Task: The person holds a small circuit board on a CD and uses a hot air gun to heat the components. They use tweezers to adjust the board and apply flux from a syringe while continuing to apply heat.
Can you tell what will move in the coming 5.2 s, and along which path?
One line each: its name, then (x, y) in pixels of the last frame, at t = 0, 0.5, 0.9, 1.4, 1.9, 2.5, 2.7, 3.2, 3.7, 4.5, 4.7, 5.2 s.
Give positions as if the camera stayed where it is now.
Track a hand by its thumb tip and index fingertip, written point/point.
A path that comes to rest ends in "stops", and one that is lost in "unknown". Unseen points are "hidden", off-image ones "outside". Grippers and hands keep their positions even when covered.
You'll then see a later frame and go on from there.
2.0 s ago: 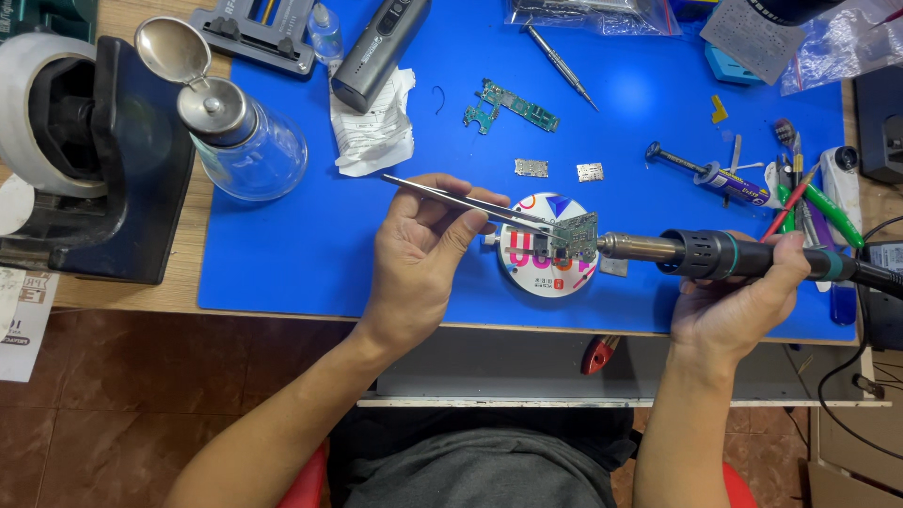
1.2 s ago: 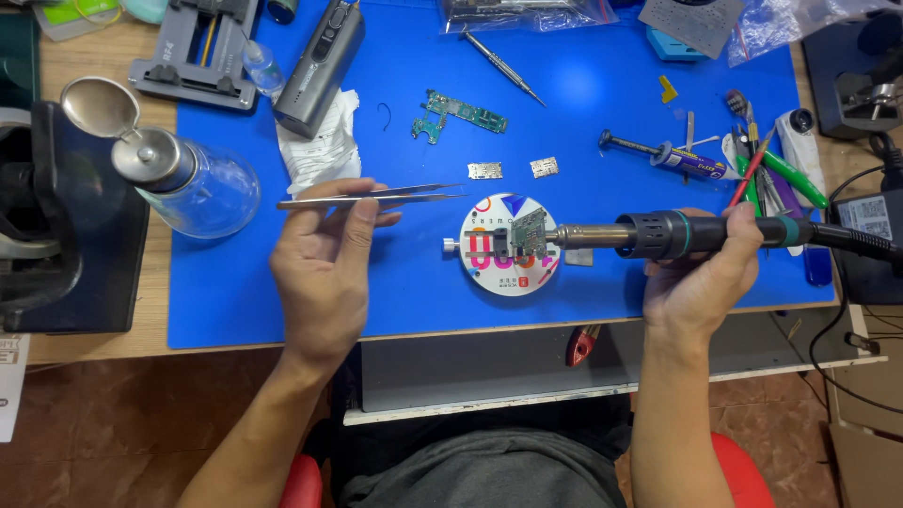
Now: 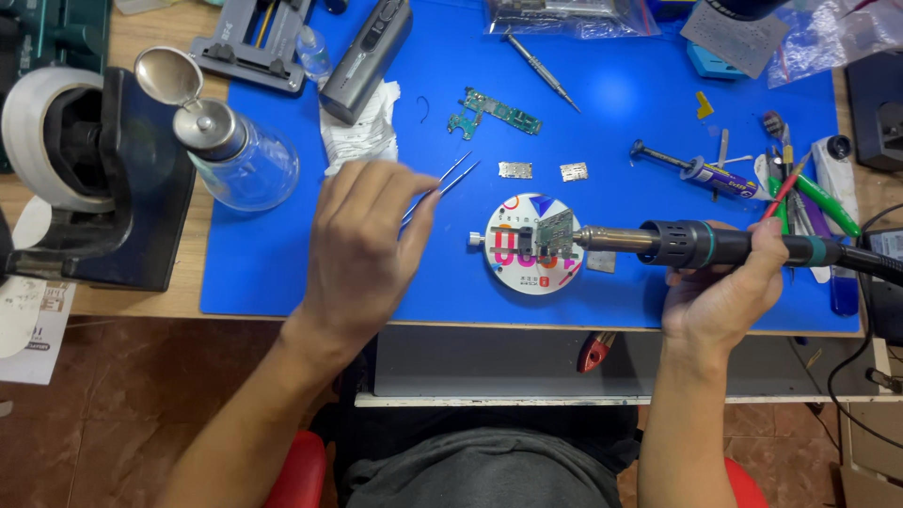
flux syringe with purple label: (704, 172) (711, 176) (700, 152) (564, 39) (375, 165) (371, 211) (368, 227) (391, 208) (406, 204) (417, 207) (417, 196) (417, 105)
left hand: (440, 194)/(438, 191) (672, 164)/(677, 138) (662, 123)/(659, 129) (492, 44)/(501, 50) (295, 13)/(349, 44) (292, 74)/(389, 102) (305, 87)/(373, 107) (281, 58)/(386, 74) (320, 61)/(387, 78) (319, 70)/(388, 84) (304, 75)/(378, 82) (383, 73)/(370, 20)
right hand: (774, 227)/(709, 235) (779, 226)/(720, 238) (779, 226)/(704, 237) (777, 229)/(711, 238) (775, 227)/(726, 240) (773, 226)/(729, 241) (772, 225)/(728, 241) (772, 227)/(721, 238) (775, 228)/(734, 243) (778, 229)/(742, 241) stops

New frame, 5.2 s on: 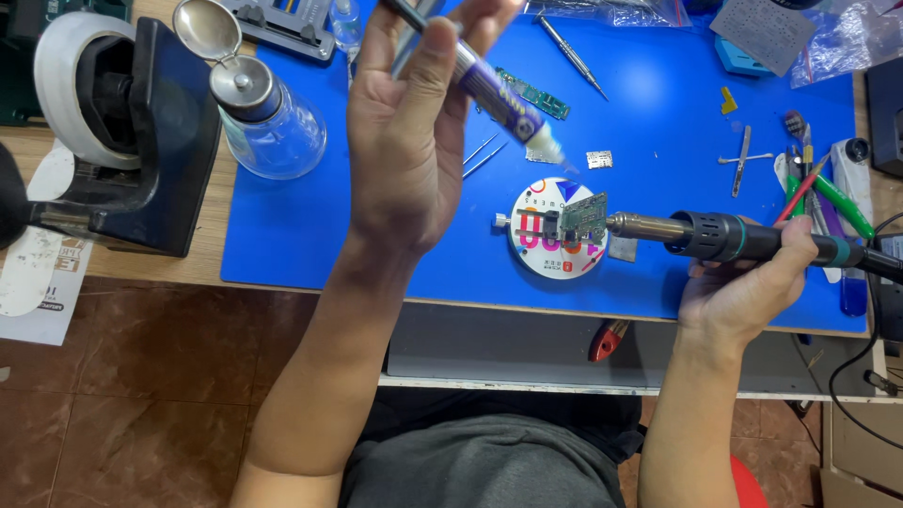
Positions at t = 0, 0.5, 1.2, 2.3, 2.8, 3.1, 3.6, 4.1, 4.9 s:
flux syringe with purple label: (473, 73) (452, 146) (435, 167) (437, 169) stops
left hand: (445, 36)/outside (298, 84)/(446, 158) (362, 116)/(465, 192) (379, 124)/(471, 196) (378, 123)/(473, 197) stops

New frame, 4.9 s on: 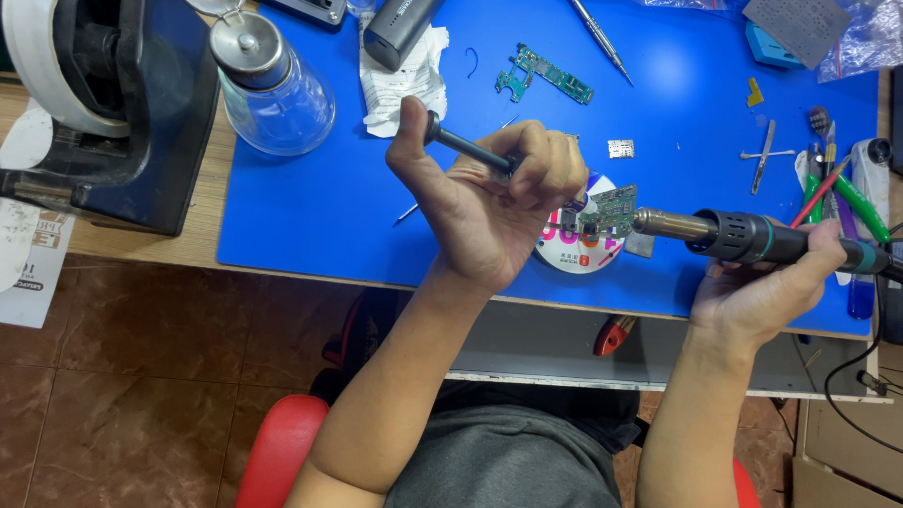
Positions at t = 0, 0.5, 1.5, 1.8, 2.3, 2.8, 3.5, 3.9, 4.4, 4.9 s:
long metal tweezers: (409, 212) (409, 212) (409, 212) (409, 212) (517, 153) (518, 112) (464, 74) (501, 132) (498, 176) (478, 171)
flux syringe with purple label: (518, 169) (517, 169) (445, 106) (447, 114) (449, 136) stops
left hand: (410, 105)/(509, 194) (409, 105)/(508, 190) (480, 116)/(479, 72) (472, 129)/(466, 85) (481, 178)/(474, 155) (467, 133)/(461, 123) (402, 58)/(422, 51) (488, 142)/(467, 118) (525, 193)/(512, 169) (525, 193)/(513, 168)
right hand: (829, 232)/(781, 237) (834, 234)/(786, 237) (853, 229)/(772, 229) (848, 227)/(768, 230) (841, 229)/(771, 232) (839, 228)/(774, 234) (842, 227)/(794, 237) (838, 229)/(790, 237) (830, 227)/(785, 238) (825, 228)/(779, 237)

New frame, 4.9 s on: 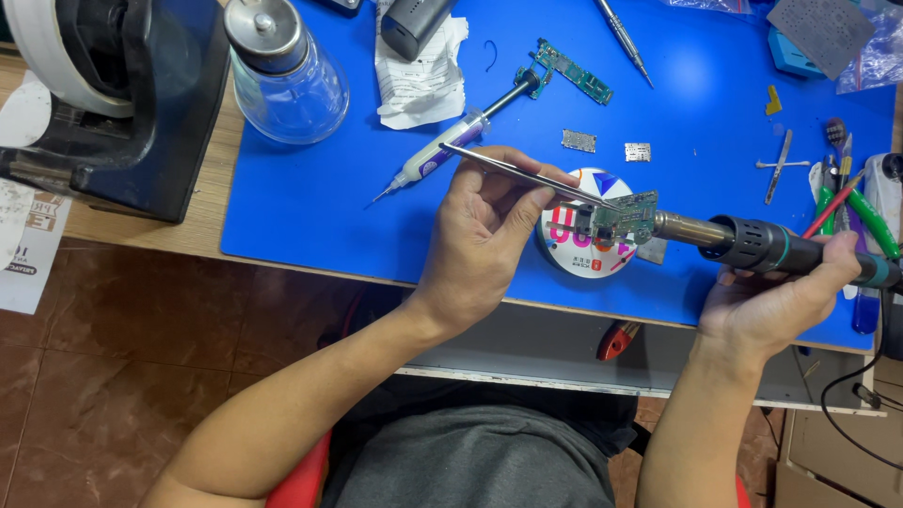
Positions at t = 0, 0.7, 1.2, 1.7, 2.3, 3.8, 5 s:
long metal tweezers: (522, 175) (526, 176) (529, 175) (524, 173) (530, 177) (507, 200) (552, 199)
left hand: (547, 195)/(536, 168) (550, 196)/(538, 167) (551, 195)/(539, 168) (548, 193)/(537, 166) (551, 196)/(540, 166) (538, 217)/(518, 196) (553, 209)/(534, 188)
right hand: (847, 243)/(796, 249) (847, 243)/(798, 250) (845, 245)/(798, 253) (846, 245)/(794, 250) (844, 244)/(795, 250) (851, 243)/(801, 247) (873, 239)/(798, 238)

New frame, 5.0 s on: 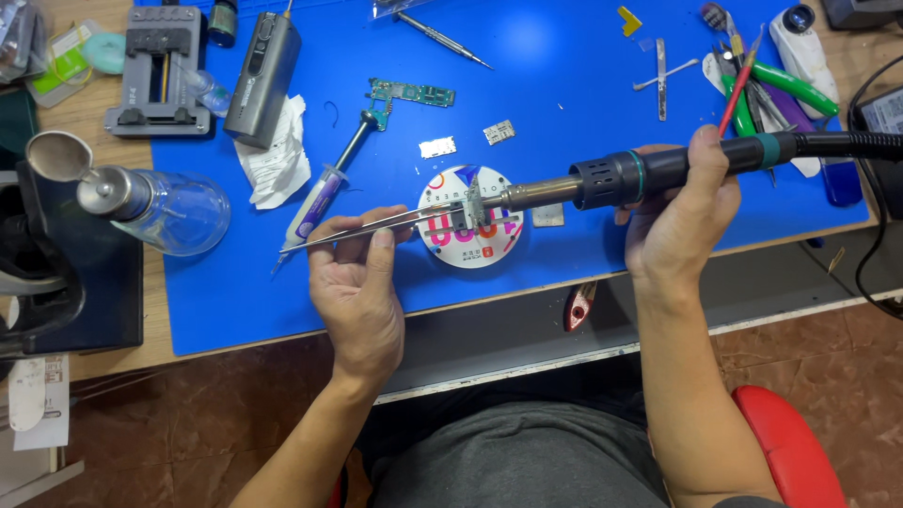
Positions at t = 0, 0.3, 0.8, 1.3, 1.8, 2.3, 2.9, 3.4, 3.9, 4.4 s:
long metal tweezers: (370, 229) (364, 231) (357, 233) (357, 232) (351, 232) stops
right hand: (708, 134)/(655, 158) (704, 134)/(635, 165) (692, 139)/(653, 160) (691, 141)/(642, 166) (689, 142)/(666, 168) (683, 147)/(666, 163) (683, 147)/(664, 163) (682, 148)/(664, 164) (677, 150)/(654, 167) (674, 150)/(655, 168)

